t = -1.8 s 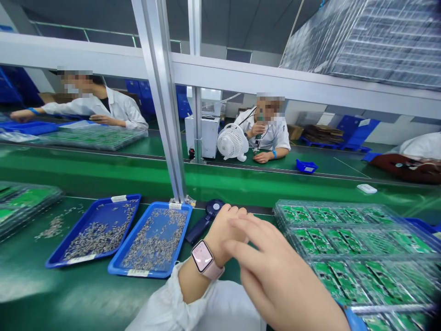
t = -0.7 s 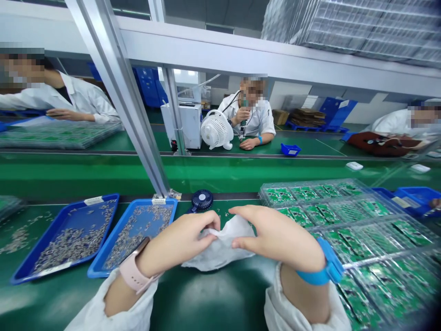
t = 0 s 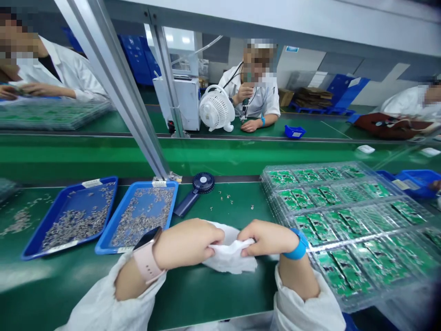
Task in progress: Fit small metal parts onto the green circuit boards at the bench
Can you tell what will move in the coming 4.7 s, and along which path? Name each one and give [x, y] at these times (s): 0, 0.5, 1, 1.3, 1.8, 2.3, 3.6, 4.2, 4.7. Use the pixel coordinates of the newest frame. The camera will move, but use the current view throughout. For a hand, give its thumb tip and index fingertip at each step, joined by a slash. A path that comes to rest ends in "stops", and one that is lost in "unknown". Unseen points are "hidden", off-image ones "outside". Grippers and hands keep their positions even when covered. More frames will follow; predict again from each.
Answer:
white wiping cloth: [229, 250] [223, 257] [226, 281] [227, 308] [233, 285] [228, 225] hidden [206, 274] [214, 277]
left hand: [210, 246]/[214, 249] [214, 238]/[221, 228] [216, 314]/[221, 278] outside/[222, 315] [228, 314]/[223, 276] [232, 251]/[220, 221] outside [192, 311]/[211, 283] [84, 229]/[91, 221]
right hand: [243, 255]/[246, 254] [246, 228]/[240, 219] [217, 329]/[218, 274] outside/[223, 311] [230, 309]/[231, 269] [225, 233]/[231, 211] outside [226, 299]/[206, 293] [207, 279]/[197, 257]

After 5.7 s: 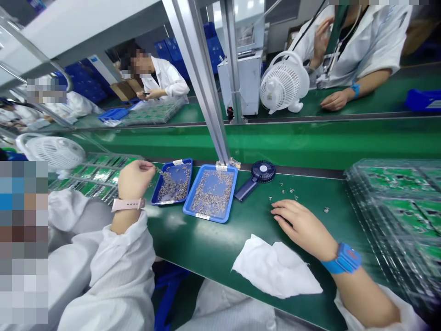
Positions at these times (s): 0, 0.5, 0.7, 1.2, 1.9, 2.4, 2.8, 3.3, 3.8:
tangled bunch of small metal parts: [154, 167] [159, 170] [163, 173] [168, 167] [301, 204] [298, 203] [293, 203] [290, 198] [289, 202]
left hand: [158, 172]/[157, 171] [163, 173]/[162, 173] [168, 175]/[168, 175] [170, 168]/[169, 169] [300, 205]/[298, 203] [295, 205]/[297, 203] [292, 201]/[291, 200] [281, 194]/[280, 193] [284, 198]/[285, 196]
right hand: [278, 216]/[271, 214] [277, 216]/[271, 215] [277, 217]/[271, 215] [278, 217]/[272, 216] [302, 205]/[298, 202] [301, 203]/[300, 201] [298, 207]/[293, 201] [299, 206]/[296, 203] [292, 210]/[290, 205]

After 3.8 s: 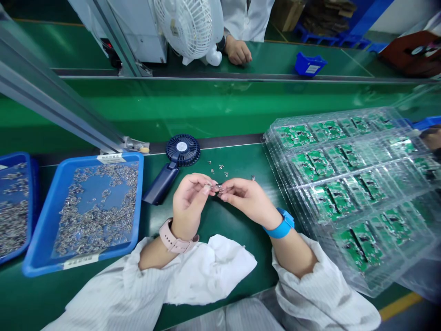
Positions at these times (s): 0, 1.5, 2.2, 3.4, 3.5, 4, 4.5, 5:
tangled bunch of small metal parts: [215, 188] [221, 191] [225, 191] [227, 191] [227, 191] [227, 189] [225, 191] [223, 191]
left hand: [208, 186]/[208, 184] [213, 197]/[220, 191] [222, 195]/[225, 192] [223, 194]/[224, 193] [222, 193]/[224, 193] [221, 192]/[224, 189] [219, 191]/[223, 193] [219, 190]/[221, 191]
right hand: [220, 196]/[218, 189] [228, 189]/[222, 191] [230, 191]/[228, 190] [229, 195]/[233, 191] [230, 195]/[233, 192] [230, 190]/[234, 190] [229, 192]/[229, 188] [227, 192]/[226, 193]

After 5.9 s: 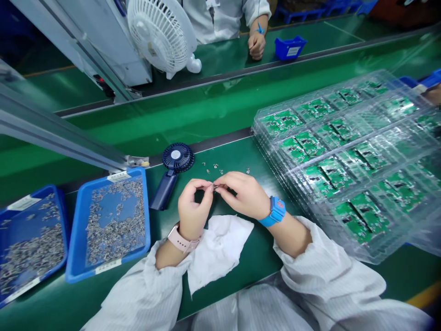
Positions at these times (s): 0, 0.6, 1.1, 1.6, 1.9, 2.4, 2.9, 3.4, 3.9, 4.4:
small silver metal part: hidden hidden hidden hidden [227, 168] [227, 168] [227, 168] [239, 164] [218, 188] [216, 190]
left hand: [211, 186]/[210, 186] [211, 187]/[211, 186] [210, 187]/[211, 184] [197, 185]/[201, 182] [197, 184]/[201, 182] [197, 185]/[202, 182] [197, 184]/[201, 181] [199, 185]/[203, 182] [218, 192]/[218, 191] [215, 191]/[216, 190]
right hand: [218, 189]/[214, 189] [221, 188]/[221, 190] [222, 186]/[222, 190] [223, 198]/[215, 197] [230, 197]/[227, 201] [252, 163]/[242, 162] [253, 164]/[245, 162] [246, 169]/[242, 168] [220, 187]/[219, 179] [219, 188]/[219, 184]

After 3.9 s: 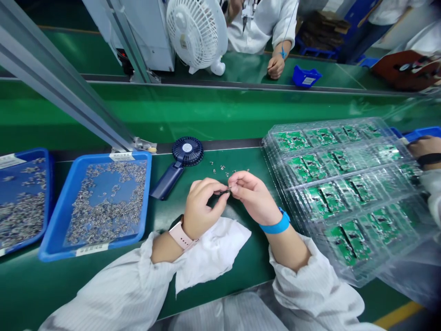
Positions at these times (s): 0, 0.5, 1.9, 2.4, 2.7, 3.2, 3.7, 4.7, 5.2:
right hand: [231, 188]/[231, 181] [229, 189]/[229, 185] [231, 187]/[233, 185] [232, 189]/[235, 191] [232, 191]/[234, 191] [229, 193]/[224, 195] [230, 193]/[224, 190] [223, 193]/[218, 188] [248, 176]/[242, 173]

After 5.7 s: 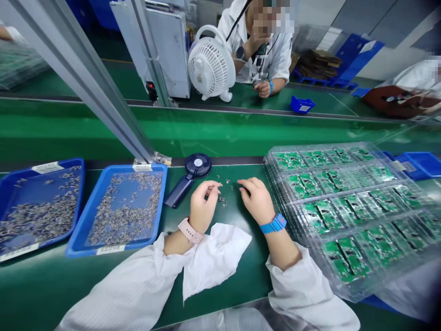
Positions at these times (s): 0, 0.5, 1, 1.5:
left hand: [216, 189]/[221, 187] [215, 187]/[219, 185] [223, 190]/[226, 187] [226, 191]/[227, 194]
right hand: [243, 188]/[237, 182] [241, 187]/[237, 183] [239, 186]/[236, 189] [233, 190]/[231, 193]

